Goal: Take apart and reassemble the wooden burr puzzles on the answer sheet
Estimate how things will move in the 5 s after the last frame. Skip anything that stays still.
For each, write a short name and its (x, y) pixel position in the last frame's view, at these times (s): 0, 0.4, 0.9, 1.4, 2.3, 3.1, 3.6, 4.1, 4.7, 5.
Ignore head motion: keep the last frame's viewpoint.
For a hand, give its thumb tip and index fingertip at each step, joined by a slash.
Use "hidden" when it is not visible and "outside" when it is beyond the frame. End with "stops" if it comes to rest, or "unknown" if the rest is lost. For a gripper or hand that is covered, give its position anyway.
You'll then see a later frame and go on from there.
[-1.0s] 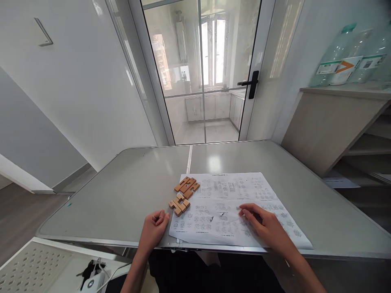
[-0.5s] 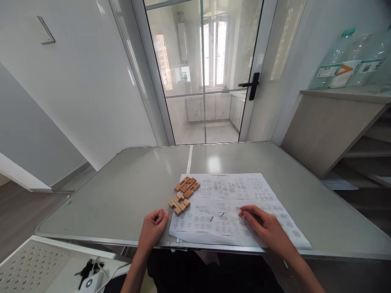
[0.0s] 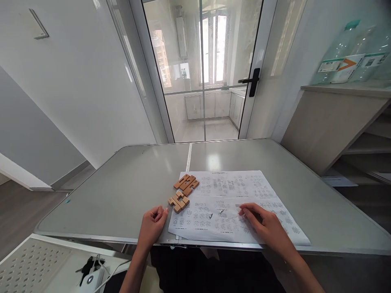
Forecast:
dark wooden burr puzzle: (186, 184) (186, 184) (186, 184) (186, 184) (190, 181) (225, 201) stops
left hand: (167, 209)/(155, 221) (168, 209)/(155, 220) (168, 208)/(156, 220) (166, 209)/(155, 220) (193, 190)/(189, 179) (219, 199)/(218, 188) (215, 197)/(216, 191) (216, 196)/(217, 198) (216, 195)/(217, 198) (212, 190)/(213, 193)
right hand: (244, 210)/(240, 211) (244, 210)/(240, 211) (245, 209)/(240, 210) (245, 210)/(241, 211) (244, 210)/(240, 211) (245, 209)/(241, 211) (244, 210)/(241, 211) (239, 217)/(233, 208) (231, 217)/(231, 213) (234, 217)/(234, 215)

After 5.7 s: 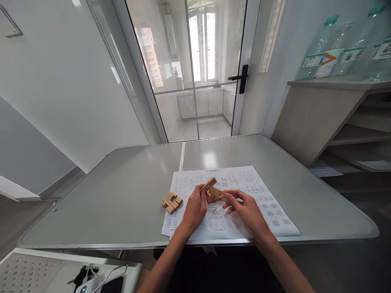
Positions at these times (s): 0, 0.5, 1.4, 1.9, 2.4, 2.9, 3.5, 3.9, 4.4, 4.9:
dark wooden burr puzzle: (214, 192) (216, 190) (216, 191) (217, 191) (216, 195) (218, 196) (216, 194) (216, 199) (217, 201) (211, 200)
left hand: (205, 191)/(208, 187) (210, 193)/(214, 182) (210, 197)/(215, 183) (210, 198)/(215, 183) (213, 198)/(218, 184) (214, 197)/(219, 187) (214, 199)/(211, 183) (222, 212)/(212, 184) (219, 206)/(214, 204) (198, 185)/(207, 199)
right hand: (225, 192)/(224, 194) (226, 192)/(225, 193) (225, 192)/(224, 194) (226, 193)/(224, 195) (222, 195)/(221, 196) (219, 198)/(219, 199) (223, 195)/(220, 194) (224, 198)/(220, 201) (217, 203)/(217, 213) (225, 198)/(220, 193)

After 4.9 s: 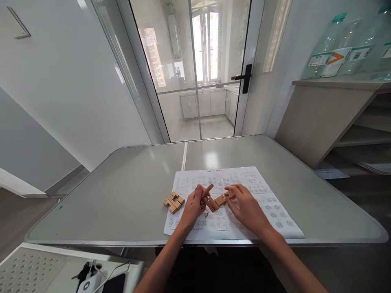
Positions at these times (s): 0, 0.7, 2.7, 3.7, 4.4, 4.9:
dark wooden burr puzzle: (213, 199) (213, 201) (205, 209) (225, 193) (248, 172) (247, 171)
right hand: (227, 198)/(223, 193) (226, 201)/(227, 203) (215, 203)/(215, 207) (234, 190)/(234, 196) (250, 174)/(257, 171) (240, 202)/(238, 204)

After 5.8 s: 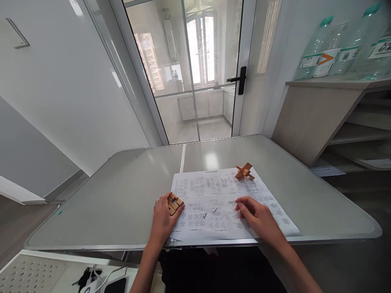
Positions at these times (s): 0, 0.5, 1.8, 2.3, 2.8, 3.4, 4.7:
light wooden burr puzzle: (175, 203) (192, 207) (212, 215) (213, 213) (215, 212) (206, 211) (206, 214)
left hand: (182, 204)/(173, 193) (199, 213)/(191, 195) (209, 226)/(205, 203) (207, 223)/(204, 199) (209, 220)/(202, 198) (194, 200)/(199, 207) (200, 210)/(202, 207)
right hand: (238, 203)/(236, 206) (238, 203)/(236, 205) (224, 225)/(219, 217) (224, 222)/(222, 218) (228, 215)/(226, 214) (213, 215)/(211, 207) (206, 222)/(201, 201)

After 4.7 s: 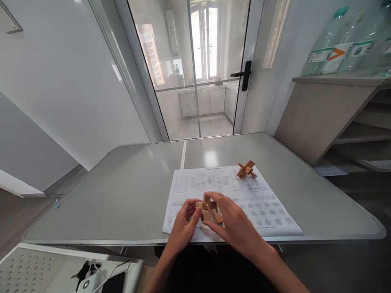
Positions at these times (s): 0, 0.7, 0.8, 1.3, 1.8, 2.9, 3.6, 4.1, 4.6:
left hand: (201, 207)/(203, 204) (204, 210)/(203, 200) (204, 209)/(203, 200) (203, 209)/(200, 199) (202, 209)/(202, 201) (204, 210)/(202, 201) (199, 205)/(196, 198) (196, 204)/(200, 203) (196, 204)/(204, 201)
right hand: (208, 220)/(203, 198) (209, 217)/(202, 202) (209, 217)/(201, 203) (204, 222)/(199, 199) (206, 223)/(199, 202) (208, 220)/(200, 203) (218, 215)/(220, 217) (216, 214)/(216, 209) (210, 219)/(203, 205)

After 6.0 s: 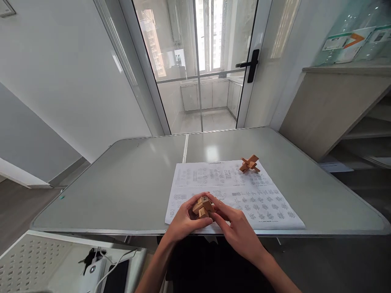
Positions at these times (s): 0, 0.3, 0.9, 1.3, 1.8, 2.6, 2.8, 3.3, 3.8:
light wooden burr puzzle: (203, 208) (203, 209) (204, 212) (205, 212) (206, 213) (205, 216) (205, 215) (241, 192) (255, 178)
left hand: (213, 221)/(212, 194) (214, 223)/(212, 195) (217, 230)/(214, 198) (218, 228)/(214, 197) (218, 230)/(216, 196) (214, 225)/(213, 202) (215, 226)/(214, 200) (214, 220)/(211, 197) (214, 217)/(213, 201)
right hand: (215, 214)/(206, 193) (216, 215)/(205, 194) (214, 216)/(202, 198) (217, 211)/(210, 193) (214, 207)/(210, 206) (211, 205)/(213, 215) (212, 205)/(213, 215) (248, 185)/(247, 191) (260, 175)/(263, 181)

